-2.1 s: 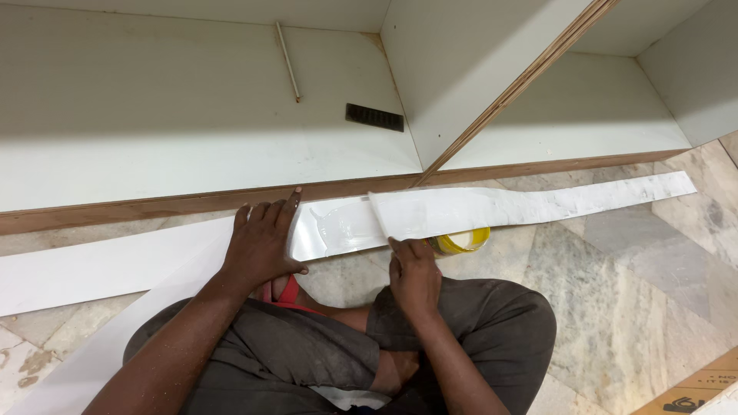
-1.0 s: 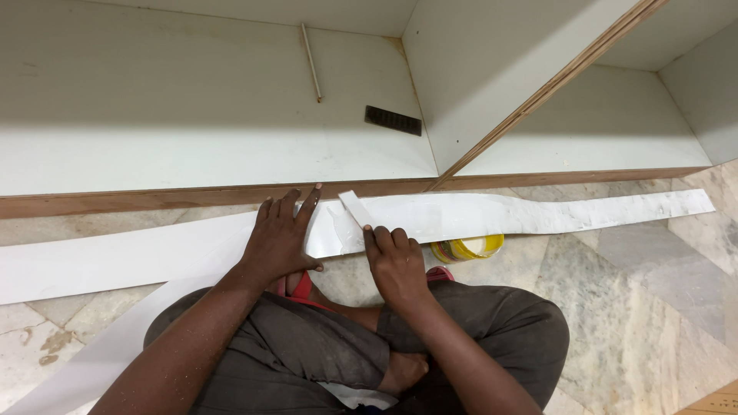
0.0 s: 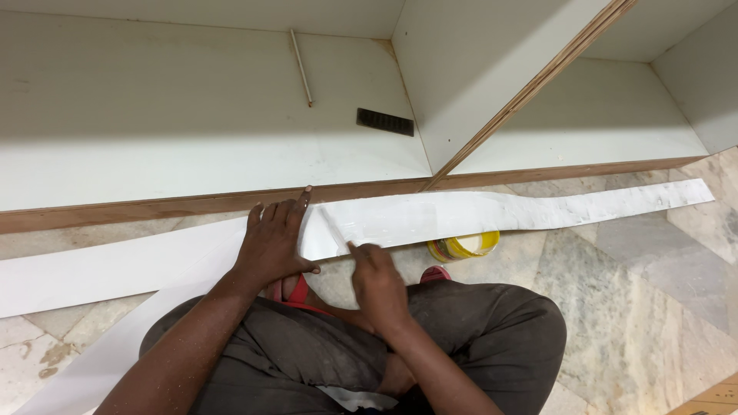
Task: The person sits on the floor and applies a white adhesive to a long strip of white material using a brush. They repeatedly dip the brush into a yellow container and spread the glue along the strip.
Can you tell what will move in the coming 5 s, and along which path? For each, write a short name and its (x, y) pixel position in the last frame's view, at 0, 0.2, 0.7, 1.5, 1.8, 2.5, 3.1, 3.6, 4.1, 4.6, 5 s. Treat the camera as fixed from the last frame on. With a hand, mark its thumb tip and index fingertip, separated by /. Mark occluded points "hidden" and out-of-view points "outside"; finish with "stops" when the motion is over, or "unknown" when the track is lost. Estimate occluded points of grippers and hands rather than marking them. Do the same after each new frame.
flat glue spreader stick: (339, 234) (378, 221) (406, 216) (436, 229) (466, 226) (424, 237) (428, 223) (429, 224) (399, 225) (347, 225) (340, 201)
long white laminate strip: (349, 225) (349, 227) (349, 226) (360, 222) (360, 224) (358, 227) (352, 228) (357, 225) (350, 227) (362, 225) (362, 209)
right hand: (359, 268)/(352, 245) (389, 259)/(385, 236) (416, 254)/(414, 230) (431, 268)/(434, 246) (453, 266)/(463, 246) (420, 278)/(424, 254) (424, 266)/(427, 244) (428, 264)/(431, 240) (406, 264)/(405, 239) (364, 269)/(356, 241) (358, 239)/(354, 218)

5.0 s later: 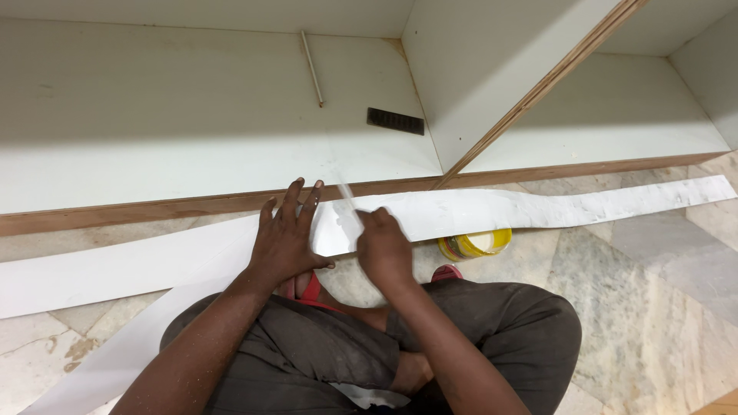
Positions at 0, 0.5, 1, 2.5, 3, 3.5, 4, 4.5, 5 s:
flat glue spreader stick: (348, 198) (467, 249) (446, 251) (360, 213) (365, 209) (370, 207) (375, 199) (374, 203) (477, 266)
long white laminate strip: (369, 205) (372, 217) (391, 206) (371, 216) (377, 213) (385, 209) (394, 204) (395, 198) (400, 204)
white protective film: (125, 344) (125, 344) (231, 263) (119, 328) (88, 342) (55, 357) (104, 236) stops
left hand: (331, 271)/(316, 185) (333, 266)/(320, 181) (387, 248)/(376, 161) (174, 264)/(170, 227) unknown
right hand: (367, 236)/(362, 215) (470, 271)/(468, 265) (440, 275)/(430, 273) (371, 236)/(369, 233) (375, 236)/(376, 232) (379, 234)/(379, 230) (385, 229)/(386, 226) (387, 236)/(384, 224) (508, 278)/(500, 267)

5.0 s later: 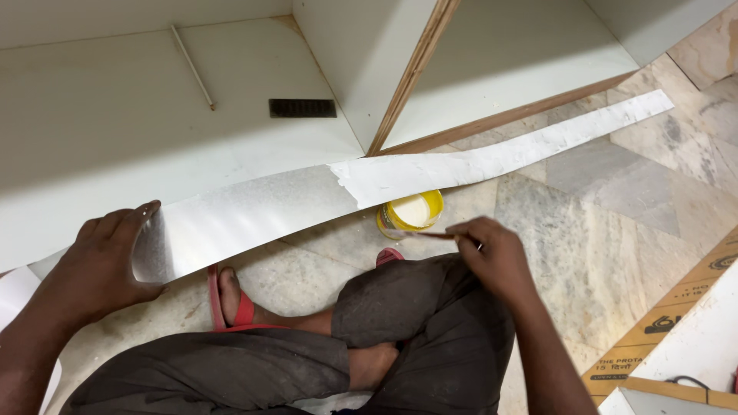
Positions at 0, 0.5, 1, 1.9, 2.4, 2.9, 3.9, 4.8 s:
flat glue spreader stick: (429, 234) (433, 211) (423, 213) (460, 222) (460, 218) (457, 207) (294, 224) (371, 207)
long white laminate strip: (340, 187) (346, 187) (353, 188) (383, 178) (382, 179) (381, 180) (360, 184) (350, 193)
left hand: (170, 295)/(146, 210) (181, 291)/(146, 206) (187, 290)/(158, 209) (229, 272)/(206, 189) (230, 273)/(206, 193) (234, 272)/(203, 194) (226, 274)/(205, 191) (222, 278)/(202, 191)
right hand: (461, 239)/(451, 229) (453, 212)/(453, 209) (436, 215)/(436, 211) (491, 224)/(479, 229) (487, 230)/(482, 221) (482, 220)/(473, 220) (329, 272)/(314, 248) (403, 227)/(395, 212)

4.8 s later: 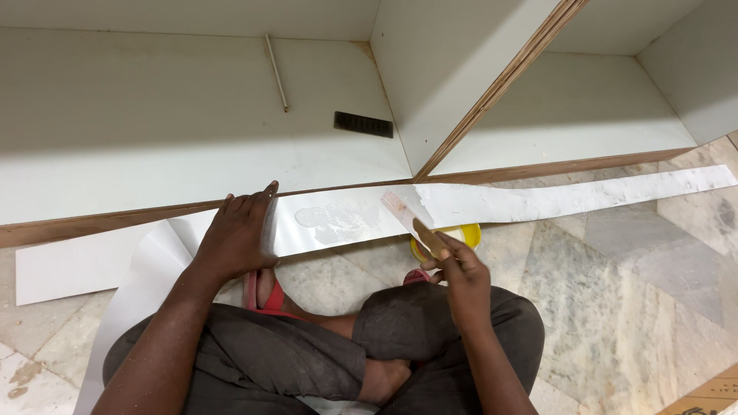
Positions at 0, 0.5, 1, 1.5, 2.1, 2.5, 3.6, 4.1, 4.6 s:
flat glue spreader stick: (416, 227) (467, 224) (462, 241) (490, 259) (498, 252) (501, 246) (488, 253) (496, 234) (435, 218)
long white laminate strip: (398, 211) (409, 208) (420, 209) (420, 209) (418, 204) (418, 206) (421, 207) (419, 206) (409, 212)
right hand: (444, 252)/(438, 237) (496, 237)/(490, 232) (480, 244)/(471, 236) (522, 265)/(513, 265) (525, 268)/(507, 262) (522, 274)/(519, 257) (514, 276)/(498, 262) (531, 251)/(511, 241) (458, 242)/(456, 225)

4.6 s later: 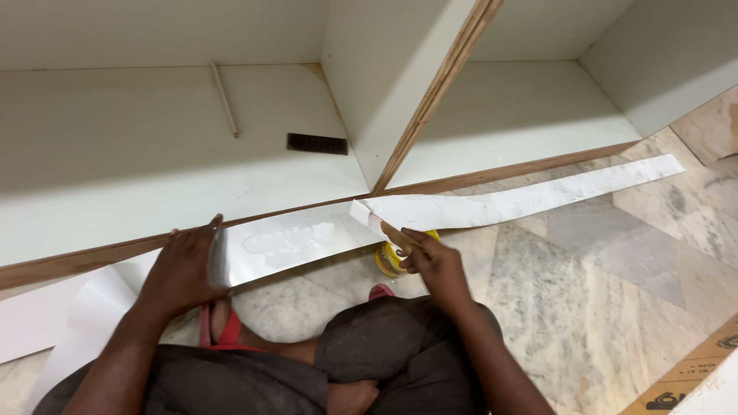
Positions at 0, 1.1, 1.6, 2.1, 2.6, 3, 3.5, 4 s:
flat glue spreader stick: (384, 228) (339, 253) (282, 272) (404, 245) (365, 240) (437, 235) (418, 249) (455, 259)
right hand: (408, 250)/(405, 233) (365, 268)/(358, 262) (322, 274)/(319, 270) (415, 268)/(418, 262) (378, 278)/(380, 263) (462, 255)/(460, 245) (439, 250)/(425, 245) (484, 265)/(475, 270)

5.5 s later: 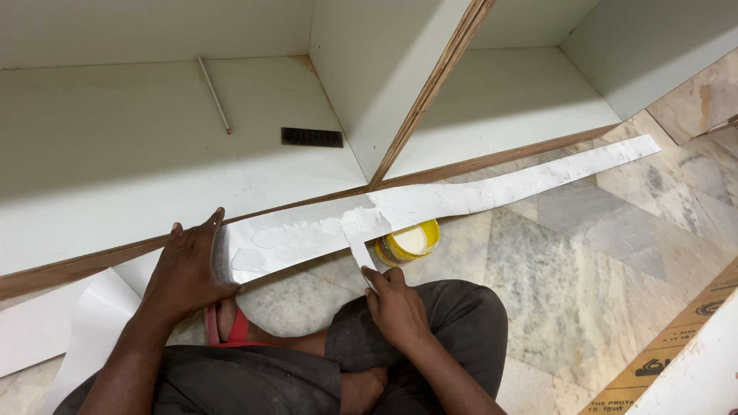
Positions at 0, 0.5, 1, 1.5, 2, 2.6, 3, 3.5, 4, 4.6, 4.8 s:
flat glue spreader stick: (360, 252) (386, 244) (404, 242) (366, 228) (385, 211) (362, 209) (338, 216) (357, 225) (375, 238) (419, 220) (402, 220)
right hand: (368, 293)/(366, 267) (408, 266)/(397, 257) (414, 278)/(411, 261) (382, 267)/(376, 238) (400, 255)/(397, 225) (390, 251)/(375, 221) (363, 253)/(352, 225) (377, 272)/(368, 239) (379, 288)/(385, 253) (423, 251)/(426, 230) (410, 254)/(409, 233)

